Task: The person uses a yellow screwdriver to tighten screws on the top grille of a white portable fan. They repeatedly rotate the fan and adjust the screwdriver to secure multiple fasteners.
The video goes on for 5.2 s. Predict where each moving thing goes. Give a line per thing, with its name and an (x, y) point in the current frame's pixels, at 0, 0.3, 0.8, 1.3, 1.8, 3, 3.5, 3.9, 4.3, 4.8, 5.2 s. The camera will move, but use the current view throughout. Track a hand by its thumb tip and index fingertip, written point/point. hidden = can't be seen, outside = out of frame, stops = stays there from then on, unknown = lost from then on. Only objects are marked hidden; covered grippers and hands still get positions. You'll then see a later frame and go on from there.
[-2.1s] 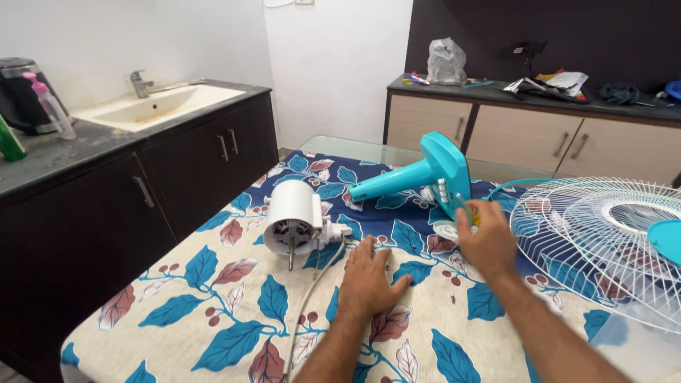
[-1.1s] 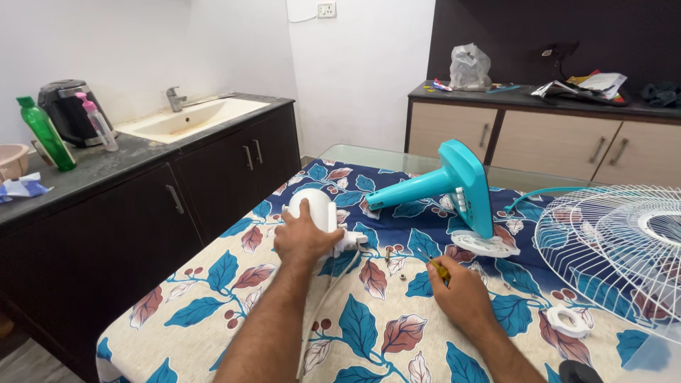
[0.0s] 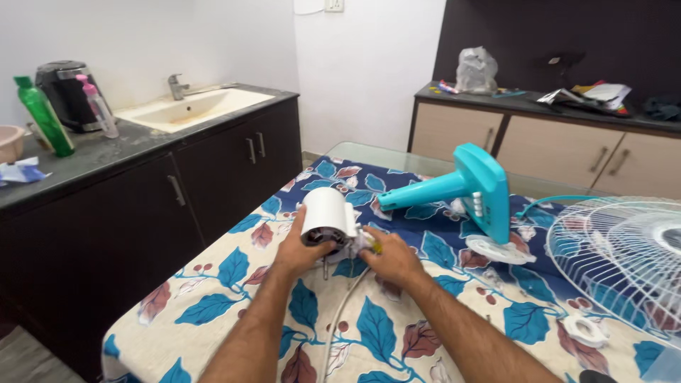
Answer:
yellow screwdriver: (373, 245) (374, 239) (407, 238) (454, 266) (477, 293) (506, 359) stops
white fan motor housing: (327, 218) (325, 220) (345, 231) (382, 276) (399, 293) (409, 304) (415, 309) (415, 308) (415, 317) (418, 311) (415, 323)
white round perforated motor cover: (499, 251) (499, 251) (499, 251) (499, 251) (499, 251) (499, 251) (511, 261) (502, 215) (459, 239) (426, 250) (425, 260)
left hand: (333, 248)/(299, 205) (332, 247)/(301, 209) (348, 226)/(339, 223) (386, 251)/(365, 273) (393, 252)/(361, 237) (414, 233)/(404, 238) (429, 253)/(418, 251) (430, 257)/(422, 251) (440, 268)/(434, 248) (393, 252)/(394, 216) (444, 255)/(436, 241)
right hand: (360, 254)/(367, 223) (361, 246)/(363, 225) (387, 233)/(389, 213) (427, 258)/(426, 249) (448, 280)/(446, 279) (495, 292)/(511, 274) (506, 271)/(514, 260) (533, 219)/(534, 204) (477, 216)/(467, 207) (437, 233)/(432, 227) (436, 230)/(423, 225)

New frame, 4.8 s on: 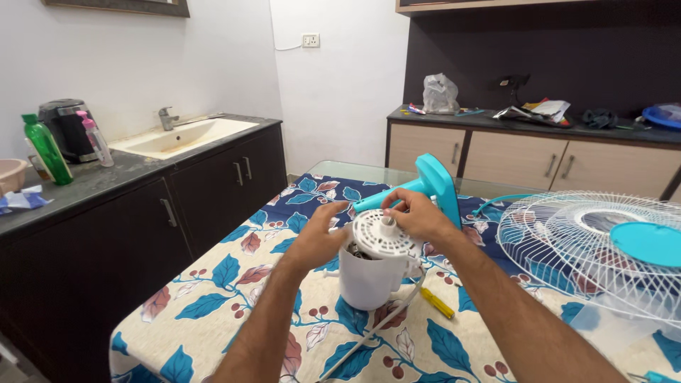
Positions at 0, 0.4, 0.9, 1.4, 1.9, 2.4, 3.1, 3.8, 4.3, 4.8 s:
white round perforated motor cover: (383, 234) (380, 241) (381, 235) (375, 232) (378, 232) (381, 226) (370, 227) (369, 229) (367, 229) (360, 226)
left hand: (349, 229)/(350, 203) (385, 225)/(381, 217) (377, 221)/(377, 219) (374, 223)/(371, 218) (373, 211)/(369, 215) (400, 238)/(378, 208) (385, 253)/(372, 211) (376, 258)/(364, 215) (373, 262)/(365, 218) (364, 254)/(356, 216)
right hand: (385, 215)/(382, 212) (384, 212)/(375, 211) (380, 259)/(382, 217) (376, 264)/(379, 212) (377, 261)/(401, 194) (392, 253)/(413, 210) (377, 265)/(388, 231) stops

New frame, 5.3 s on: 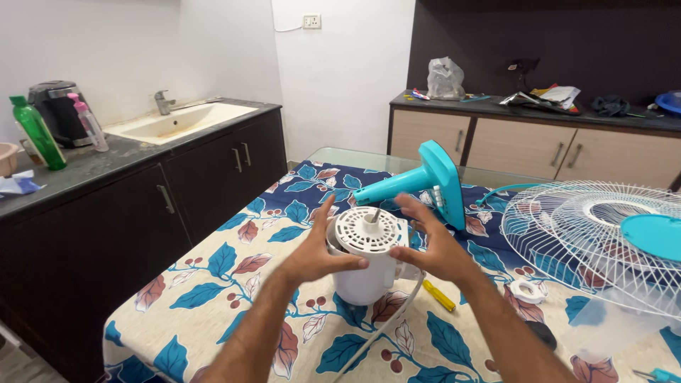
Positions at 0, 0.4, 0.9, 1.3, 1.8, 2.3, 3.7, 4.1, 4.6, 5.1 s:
white round perforated motor cover: (369, 230) (363, 231) (358, 231) (358, 234) (354, 233) (368, 230) (372, 233) (373, 232) (367, 234) (362, 235)
left hand: (363, 267)/(330, 199) (362, 277)/(343, 219) (360, 268)/(344, 214) (332, 223)/(345, 212) (322, 224)/(341, 216) (382, 251)/(362, 216) (386, 264)/(376, 218) (388, 262)/(375, 215) (383, 266)/(365, 204) (371, 262)/(341, 215)
right hand: (388, 256)/(400, 201) (370, 266)/(366, 210) (366, 260)/(358, 220) (363, 259)/(361, 221) (363, 259)/(359, 220) (383, 261)/(404, 205) (389, 261)/(400, 229) (393, 259)/(388, 255) (385, 265)/(399, 231) (393, 263)/(401, 235)

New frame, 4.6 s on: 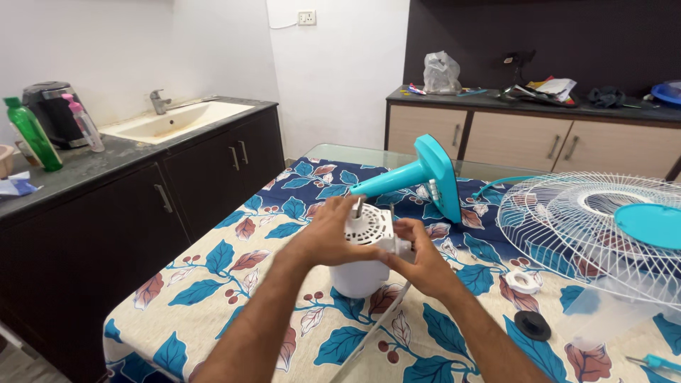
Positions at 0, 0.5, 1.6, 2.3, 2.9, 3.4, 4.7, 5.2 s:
white fan motor housing: (360, 270) (361, 268) (355, 250) (358, 251) (357, 254) stops
white round perforated motor cover: (364, 224) (360, 226) (361, 218) (361, 220) (360, 229) (365, 239) (367, 245) (365, 244)
left hand: (380, 256)/(362, 196) (368, 252)/(339, 207) (361, 197)/(354, 204) (355, 195)/(350, 209) (358, 205)/(352, 213) (375, 216)/(367, 223) (380, 225)/(377, 226) (378, 221)/(375, 223)
right hand: (382, 255)/(396, 222) (390, 253)/(398, 226) (430, 232)/(425, 222) (489, 236)/(482, 231) (458, 266)/(460, 264) (411, 219)/(410, 215) (402, 230)/(400, 225) (394, 233)/(392, 229)

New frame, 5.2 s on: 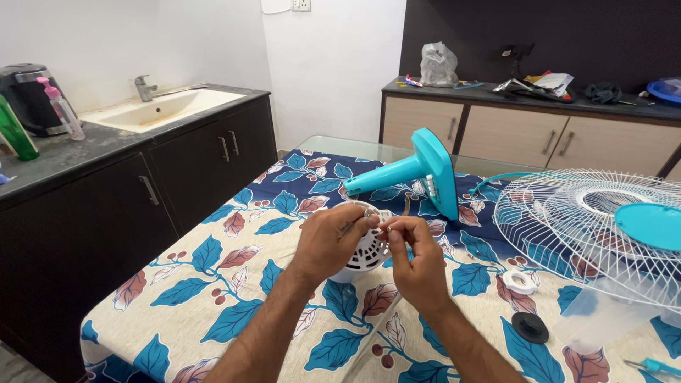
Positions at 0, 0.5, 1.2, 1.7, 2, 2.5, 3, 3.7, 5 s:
right hand: (391, 233)/(389, 229) (387, 237)/(379, 235) (374, 243)/(375, 236) (368, 247)/(367, 240) (366, 247)/(365, 242) (365, 251)/(364, 245) stops

